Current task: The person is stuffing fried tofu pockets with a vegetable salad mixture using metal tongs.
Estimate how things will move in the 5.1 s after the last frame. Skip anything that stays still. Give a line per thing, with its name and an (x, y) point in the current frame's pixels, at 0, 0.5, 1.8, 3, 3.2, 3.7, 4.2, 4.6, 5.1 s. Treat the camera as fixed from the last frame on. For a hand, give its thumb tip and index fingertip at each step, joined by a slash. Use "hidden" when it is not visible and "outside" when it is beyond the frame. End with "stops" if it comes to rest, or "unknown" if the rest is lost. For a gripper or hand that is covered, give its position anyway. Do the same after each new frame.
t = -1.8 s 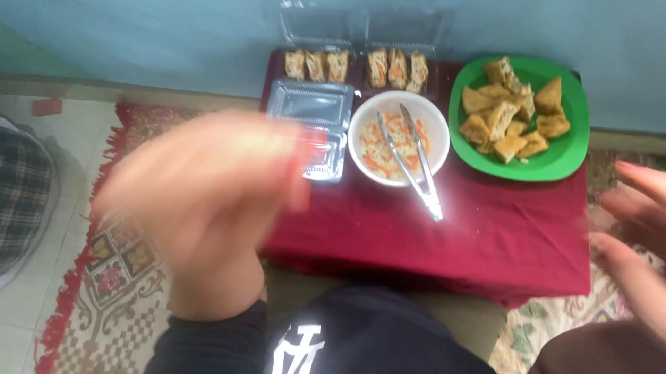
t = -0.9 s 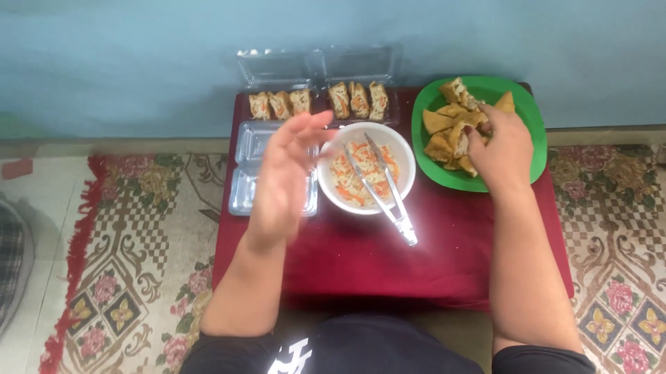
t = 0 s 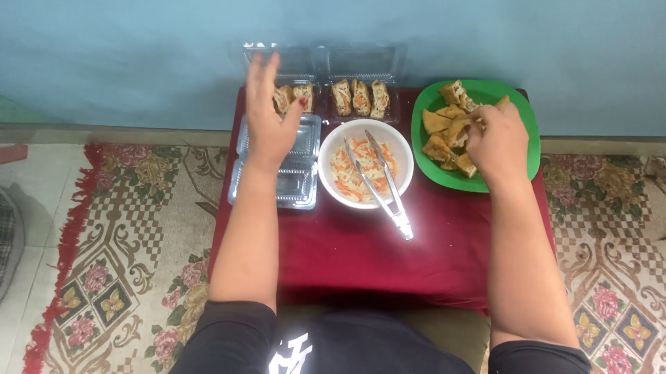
fried tofu pocket: (461, 130) (376, 104) (294, 113) (303, 118) stops
metal tongs: (382, 187) (382, 187) (382, 187) (367, 160) (375, 151) (372, 165) (388, 157) (363, 164) (394, 154)
left hand: (301, 101)/(278, 56) (276, 106)/(296, 82) (301, 115)/(292, 93) (310, 123)/(308, 98) (307, 123)/(308, 101) (313, 126)/(315, 104) stops
right hand: (472, 128)/(474, 119) (398, 99)/(386, 92) (371, 118)/(356, 114) (388, 184)/(394, 157) (411, 166)/(391, 135) (394, 171)/(385, 152) (428, 178)/(403, 137) (388, 182)/(378, 162) (429, 166)/(422, 144)

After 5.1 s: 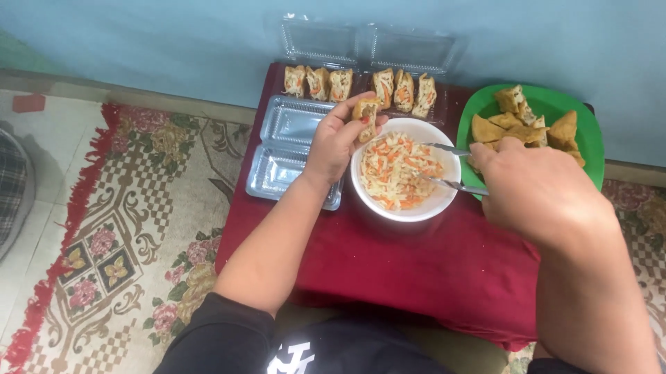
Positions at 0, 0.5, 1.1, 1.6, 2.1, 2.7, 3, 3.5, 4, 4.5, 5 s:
fried tofu pocket: (365, 117) (365, 116) (346, 115) (354, 103) (356, 106) (376, 97) (373, 106) (376, 119) (384, 125) (381, 123) (381, 118)
metal tongs: (463, 170) (430, 173) (444, 175) (431, 166) (466, 159) (425, 166) (429, 165) (482, 139) (459, 136) (466, 132) (460, 165)
left hand: (367, 121)/(370, 93) (367, 120)/(371, 94) (349, 121)/(349, 97) (346, 107)/(352, 78) (355, 111)/(355, 85) (376, 132)/(369, 78) (378, 136)/(369, 84) (380, 148)/(376, 92) (388, 150)/(382, 99) (385, 150)/(379, 98) (383, 148)/(377, 91)
right hand: (499, 189)/(491, 161) (451, 192)/(437, 167) (465, 193)/(441, 152) (460, 186)/(429, 155) (493, 183)/(468, 141) (455, 169)/(422, 156) (464, 169)/(431, 159) (526, 157)/(499, 116) (501, 161)/(469, 114) (503, 168)/(478, 109) (500, 188)/(462, 150)

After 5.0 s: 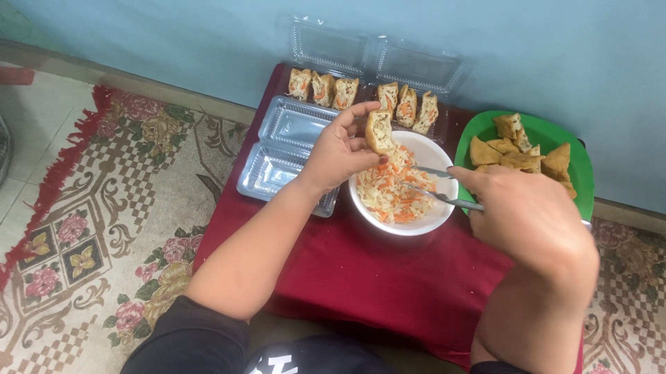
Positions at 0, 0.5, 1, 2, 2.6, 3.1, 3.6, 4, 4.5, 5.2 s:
fried tofu pocket: (380, 133) (377, 131) (376, 128) (380, 130) (378, 128) (372, 120) stops
metal tongs: (456, 189) (448, 190) (442, 198) (425, 211) (461, 184) (442, 178) (445, 186) (422, 171) (425, 188) (437, 177)
left hand: (379, 164)/(378, 105) (380, 162)/(374, 106) (378, 157)/(374, 104) (381, 157)/(377, 105) (380, 157)/(376, 104) (377, 146)/(370, 95) (378, 145)/(359, 102) (381, 148)/(364, 107) stops
right hand: (495, 217)/(459, 174) (478, 210)/(443, 178) (468, 218)/(439, 179) (445, 219)/(432, 193) (491, 210)/(472, 174) (462, 199)/(450, 158) (471, 207)/(447, 169) (457, 196)/(430, 159) (450, 211)/(433, 188) (459, 200)/(432, 163)

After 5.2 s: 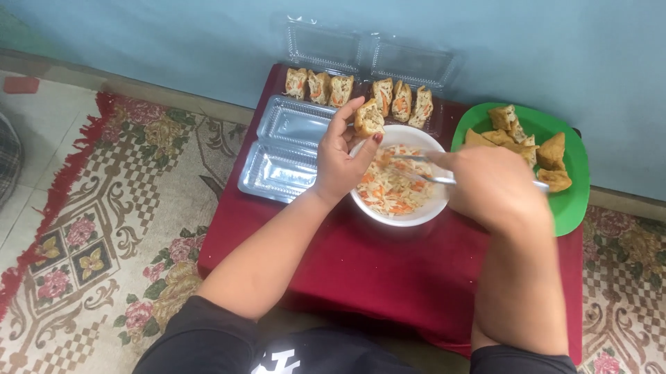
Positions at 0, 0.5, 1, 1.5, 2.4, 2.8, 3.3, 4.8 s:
fried tofu pocket: (368, 118) (374, 125) (387, 130) (387, 133) (386, 133) (392, 143) (383, 141) (380, 143)
metal tongs: (437, 169) (454, 185) (439, 189) (434, 198) (473, 179) (462, 159) (435, 122) (478, 156)
left hand: (377, 141)/(360, 102) (382, 148)/(369, 104) (390, 155)/(382, 112) (390, 156)/(381, 111) (389, 158)/(380, 108) (392, 169)/(388, 118) (384, 161)/(384, 116) (366, 152)/(383, 121)
right hand: (460, 192)/(432, 156) (495, 212)/(459, 173) (474, 208)/(439, 176) (467, 207)/(433, 186) (511, 205)/(480, 175) (504, 189)/(474, 141) (474, 127)/(447, 101) (508, 194)/(497, 141)

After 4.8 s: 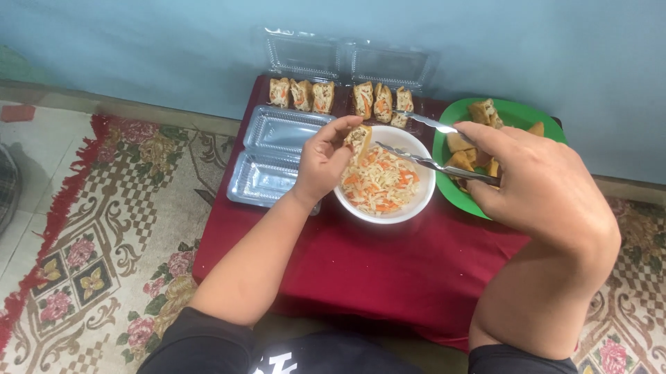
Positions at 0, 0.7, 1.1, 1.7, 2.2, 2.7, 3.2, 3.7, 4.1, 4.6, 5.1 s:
metal tongs: (450, 150) (456, 162) (458, 164) (449, 164) (453, 167) (415, 185) (443, 175) (444, 182) (437, 180) (440, 157) (425, 150)
left hand: (346, 153)/(359, 122) (350, 151)/(361, 118) (350, 151)/(362, 118) (351, 152)/(360, 115) (353, 162)/(362, 113) (370, 162)/(358, 108) (375, 167)/(358, 109) (375, 170)/(360, 111) (374, 172)/(360, 112) (373, 174)/(357, 114) (373, 178)/(363, 119)
right hand: (481, 184)/(466, 133) (493, 199)/(471, 135) (492, 201)/(471, 141) (485, 200)/(468, 141) (493, 204)/(474, 148) (451, 202)/(424, 179) (485, 199)/(458, 168) (477, 202)/(462, 190) (472, 197)/(462, 191) (477, 179)/(448, 144) (455, 172)/(433, 143)

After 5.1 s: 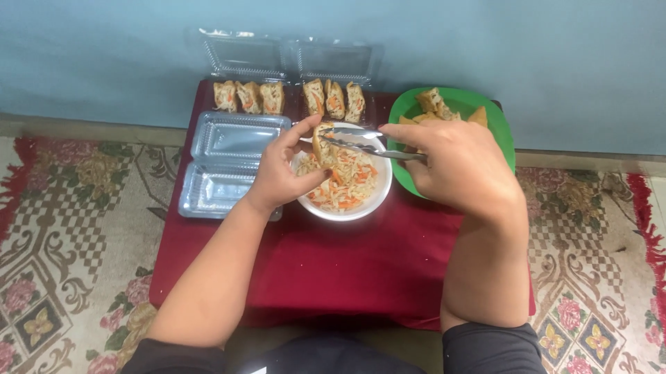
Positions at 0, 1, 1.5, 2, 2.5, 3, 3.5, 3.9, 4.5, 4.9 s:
metal tongs: (382, 143) (387, 155) (377, 166) (413, 163) (405, 175) (395, 174) (394, 179) (383, 177) (391, 178) (397, 180)
left hand: (335, 175)/(318, 116) (326, 175)/(320, 120) (332, 180)/(330, 128) (323, 165)/(313, 112) (324, 162)/(307, 110) (335, 163)/(322, 114) (331, 161)/(315, 111) (332, 163)/(314, 114) (338, 165)/(318, 114) (338, 166)/(319, 113)
right hand: (412, 162)/(389, 136) (430, 174)/(401, 143) (413, 183)/(387, 154) (455, 194)/(423, 140) (431, 194)/(412, 166) (414, 193)/(403, 166) (422, 195)/(411, 174) (406, 190)/(404, 176) (407, 193)/(406, 179) (416, 196)/(411, 177)

